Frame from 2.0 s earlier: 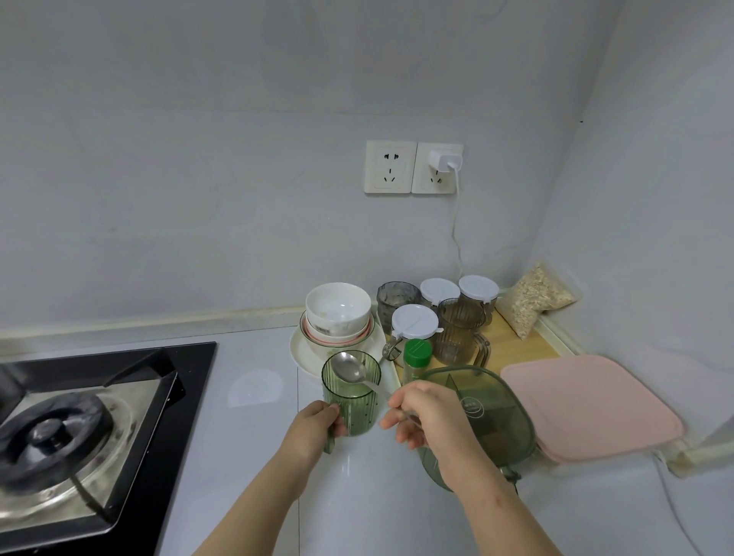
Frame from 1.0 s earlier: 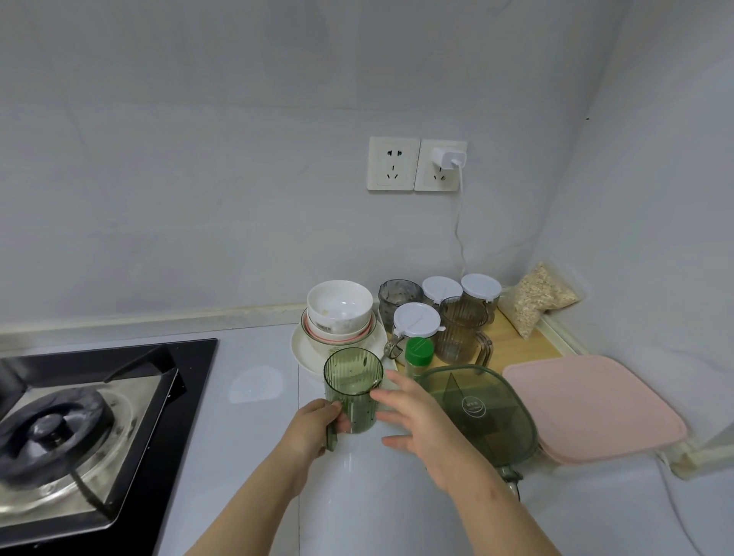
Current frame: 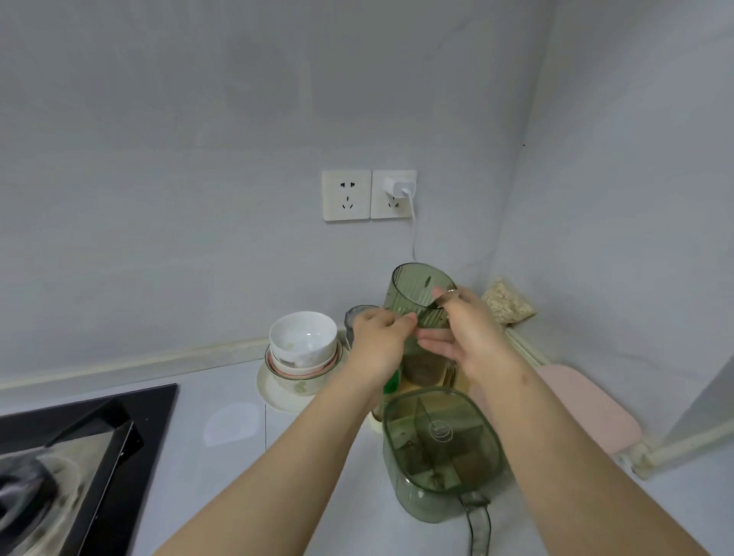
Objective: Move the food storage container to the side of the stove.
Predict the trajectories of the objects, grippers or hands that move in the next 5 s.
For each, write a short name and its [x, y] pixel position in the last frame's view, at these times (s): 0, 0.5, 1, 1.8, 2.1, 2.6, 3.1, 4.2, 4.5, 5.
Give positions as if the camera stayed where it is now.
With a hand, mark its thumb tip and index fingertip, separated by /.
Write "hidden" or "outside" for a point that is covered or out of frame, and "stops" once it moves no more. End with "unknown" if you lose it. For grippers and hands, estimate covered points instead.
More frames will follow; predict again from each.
green ribbed mug: [417, 297] [468, 286] [482, 332] [472, 338] [472, 344] stops
metal spoon: [432, 307] [479, 293] [492, 342] [484, 343] [486, 355] [480, 346] [482, 346] hidden hidden hidden
left hand: [418, 308]/[422, 328] [443, 291]/[450, 302] [440, 330]/[429, 309] [440, 331]/[429, 309] [440, 332]/[429, 309] [439, 332]/[429, 309] [440, 332]/[428, 309] [424, 305]/[427, 311] [403, 351]/[410, 360] [280, 512]/[294, 519]
right hand: [431, 291]/[427, 287] [488, 283]/[485, 274] [505, 328]/[495, 320] [492, 323]/[481, 316] [487, 324]/[475, 318] [483, 320]/[470, 315] [483, 316]/[471, 319] [467, 299]/[455, 301] [446, 363]/[432, 360] [331, 524]/[315, 535]

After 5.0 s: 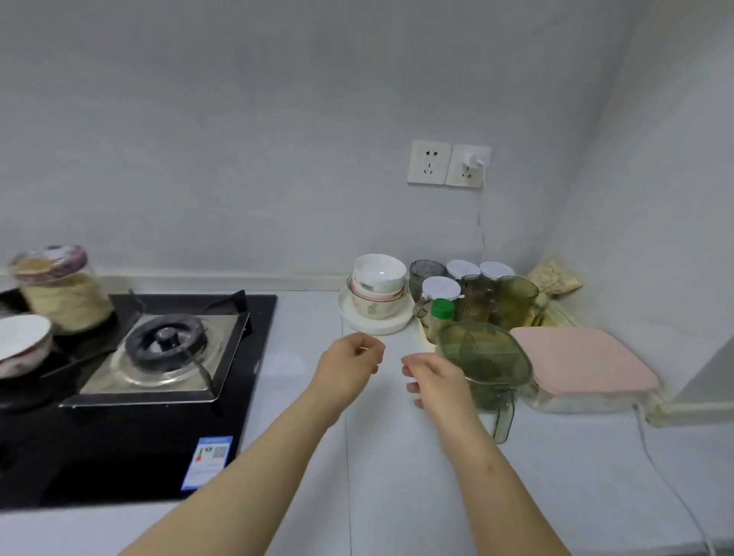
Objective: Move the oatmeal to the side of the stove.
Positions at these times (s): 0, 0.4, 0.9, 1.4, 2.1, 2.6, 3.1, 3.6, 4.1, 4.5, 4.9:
left hand: [378, 343]/[387, 348] [169, 442]/[187, 440] outside outside outside outside outside outside outside outside outside
right hand: [408, 359]/[399, 360] [247, 462]/[229, 472] outside outside outside outside outside outside outside outside outside

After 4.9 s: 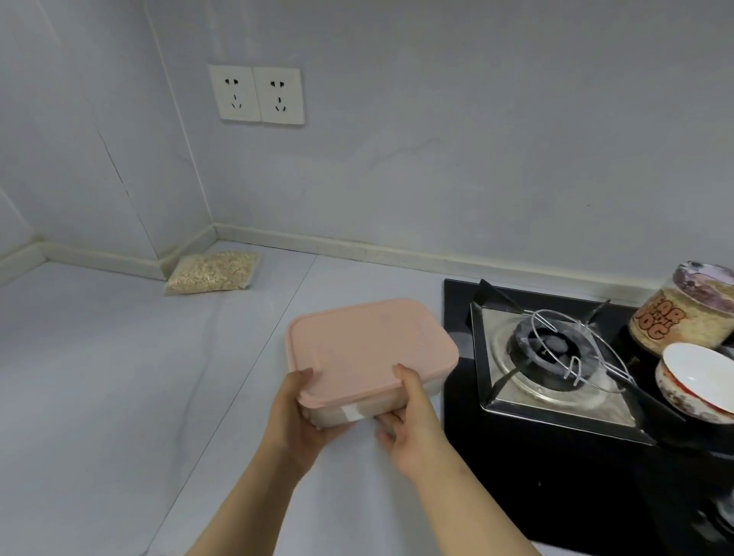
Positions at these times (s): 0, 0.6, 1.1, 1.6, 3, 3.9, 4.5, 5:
food container with pink lid: [369, 359] outside outside outside outside outside outside outside
left hand: [317, 368]/[334, 362] outside outside outside outside outside outside outside
right hand: [389, 368]/[377, 373] outside unknown

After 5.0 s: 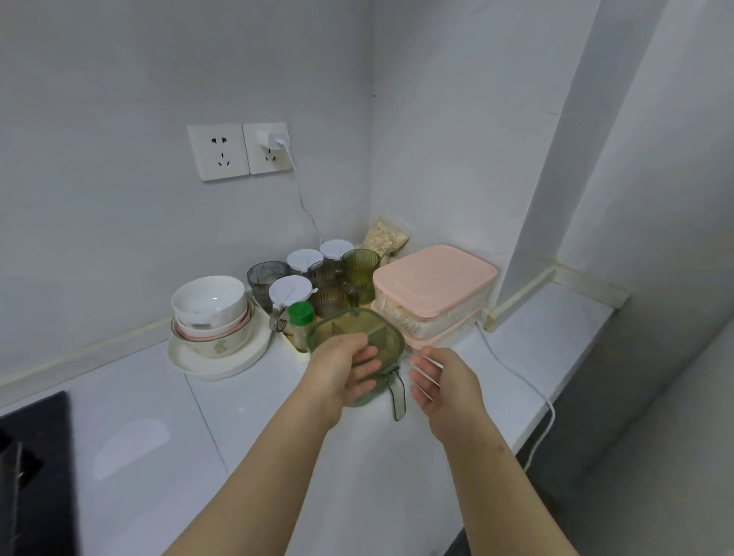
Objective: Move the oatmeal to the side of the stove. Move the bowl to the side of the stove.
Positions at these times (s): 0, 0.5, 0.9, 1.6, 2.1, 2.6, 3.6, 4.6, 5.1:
left hand: [367, 337]/[369, 337] [268, 487]/[276, 485] outside unknown
right hand: [421, 351]/[413, 351] [344, 473]/[331, 480] outside unknown

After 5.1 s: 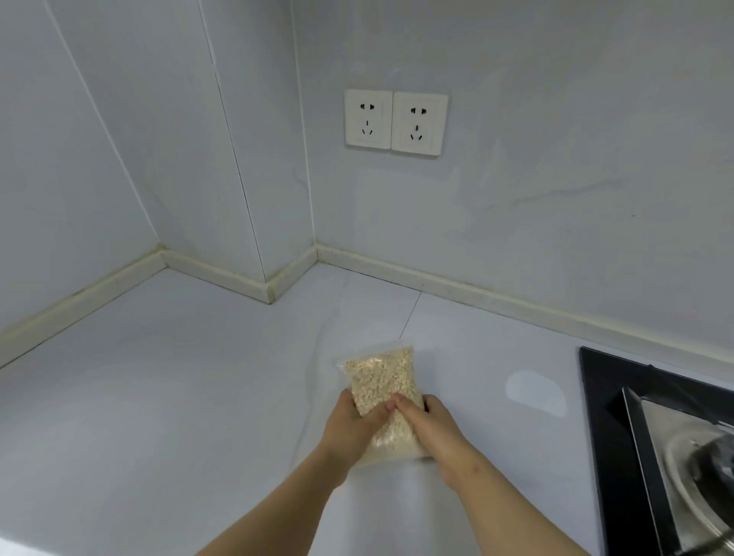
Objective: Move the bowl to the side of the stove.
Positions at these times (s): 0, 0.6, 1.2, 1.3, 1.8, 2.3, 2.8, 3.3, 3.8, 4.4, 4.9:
clear bag of oatmeal: [384, 405] [388, 421] [613, 555] outside hidden hidden hidden hidden hidden hidden hidden
left hand: [397, 398]/[377, 388] [380, 397]/[372, 402] [600, 502]/[574, 483] outside/[733, 555] unknown
right hand: [394, 389]/[399, 394] [401, 407]/[411, 430] [646, 541]/outside outside unknown

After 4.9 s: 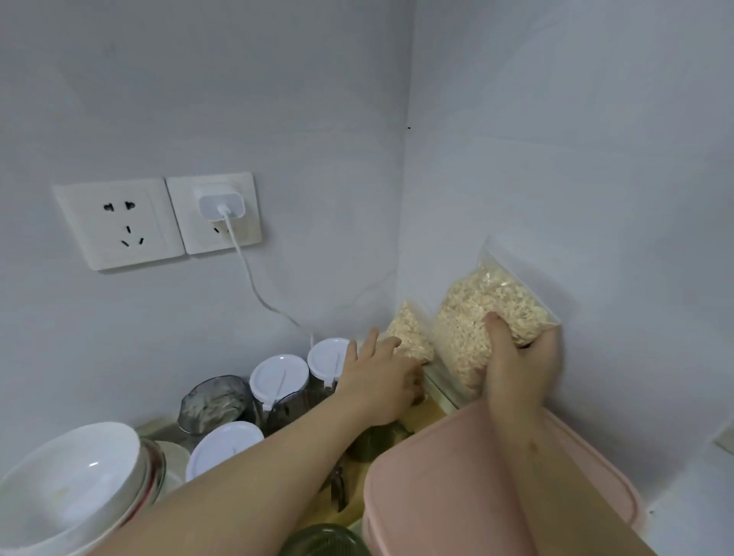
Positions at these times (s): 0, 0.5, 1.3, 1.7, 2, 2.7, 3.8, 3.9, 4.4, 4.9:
clear bag of oatmeal: [487, 318] [442, 350] [428, 378] [428, 364] [431, 377] [429, 376] [428, 388] stops
left hand: [414, 376]/[422, 363] [401, 375]/[400, 389] [398, 373]/[404, 370] [399, 372]/[397, 368] [399, 372]/[400, 369] [397, 372]/[400, 370] [388, 361]/[388, 342] [378, 353]/[380, 335] [265, 418]/[283, 391] outside
right hand: [490, 312]/[511, 301] [443, 330]/[454, 333] [435, 359]/[435, 345] [450, 345]/[450, 343] [464, 359]/[458, 352] [446, 357]/[449, 360] [442, 330]/[438, 324] [445, 328]/[441, 321] [344, 387]/[337, 376] outside

